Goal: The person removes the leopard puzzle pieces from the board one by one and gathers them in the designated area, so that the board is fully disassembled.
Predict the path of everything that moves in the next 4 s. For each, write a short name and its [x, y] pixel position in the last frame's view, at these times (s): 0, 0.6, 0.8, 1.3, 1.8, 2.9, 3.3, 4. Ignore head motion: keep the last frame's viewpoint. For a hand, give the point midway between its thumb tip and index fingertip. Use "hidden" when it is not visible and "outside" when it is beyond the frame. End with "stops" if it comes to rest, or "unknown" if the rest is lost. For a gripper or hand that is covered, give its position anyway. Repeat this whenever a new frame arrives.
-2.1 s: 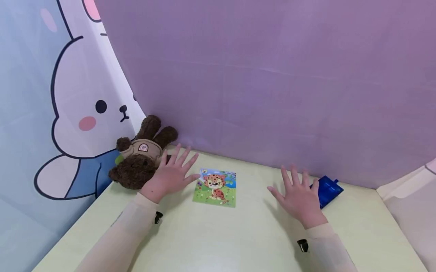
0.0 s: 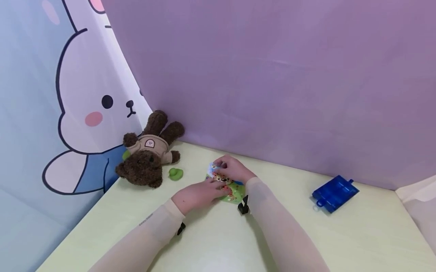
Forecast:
blue sky and leopard ear corner puzzle piece: [214, 171] [215, 169] [215, 170] [215, 170] [216, 169] [216, 168] [216, 166] [245, 165]
right hand: [212, 168] [211, 170] [212, 172] [212, 171] [213, 171] [211, 169] [213, 163] [244, 161]

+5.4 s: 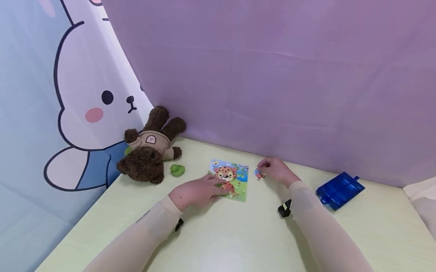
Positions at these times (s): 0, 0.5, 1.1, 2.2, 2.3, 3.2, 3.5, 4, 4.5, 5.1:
right hand: [257, 169] [248, 159] [227, 160] [223, 168] [223, 169] [222, 169] stops

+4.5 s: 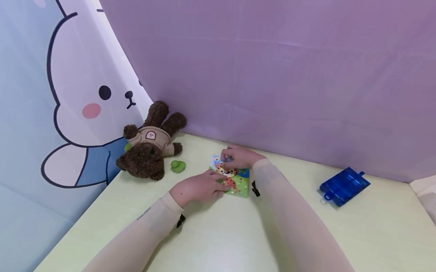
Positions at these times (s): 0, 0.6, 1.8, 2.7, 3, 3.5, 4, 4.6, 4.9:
leopard forehead puzzle piece: [228, 162] [228, 162] [228, 163] [232, 162] [236, 160] [260, 160] [277, 173] stops
right hand: [223, 166] [221, 166] [221, 164] [230, 160] [236, 157] [260, 157] [275, 171] stops

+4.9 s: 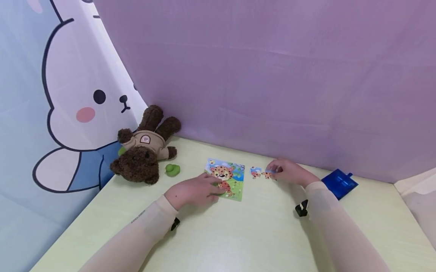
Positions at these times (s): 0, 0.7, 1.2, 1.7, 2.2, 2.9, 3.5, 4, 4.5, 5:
right hand: [267, 175] [260, 164] [244, 160] [234, 161] [231, 169] [233, 171] [234, 171] [234, 171] [234, 168] [235, 162]

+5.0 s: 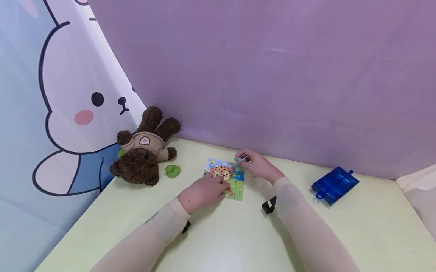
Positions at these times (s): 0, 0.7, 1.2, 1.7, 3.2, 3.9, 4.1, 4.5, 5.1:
blue and green tree corner puzzle piece: [239, 162] [276, 163] [289, 175] stops
left hand: [226, 192] [226, 192] [226, 192] [226, 192] [226, 193] [225, 195] [222, 196] [221, 199] [220, 202]
right hand: [235, 162] [272, 159] [285, 169] [285, 174] [279, 165] [239, 159] [227, 159] [214, 161] [210, 170]

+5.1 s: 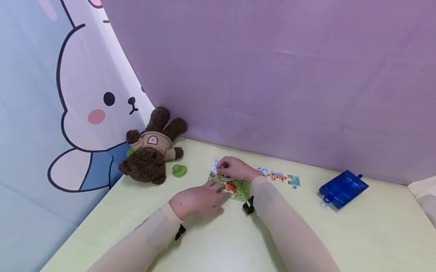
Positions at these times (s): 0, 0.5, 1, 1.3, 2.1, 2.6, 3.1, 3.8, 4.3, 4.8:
green grass edge puzzle piece: [215, 175] [216, 175] [216, 174] [217, 174] [217, 174] [218, 174] [221, 169] [252, 157] [265, 179] [262, 184]
right hand: [216, 171] [216, 175] [217, 174] [216, 174] [217, 174] [217, 173] [221, 164] [253, 156] [264, 177] [260, 182]

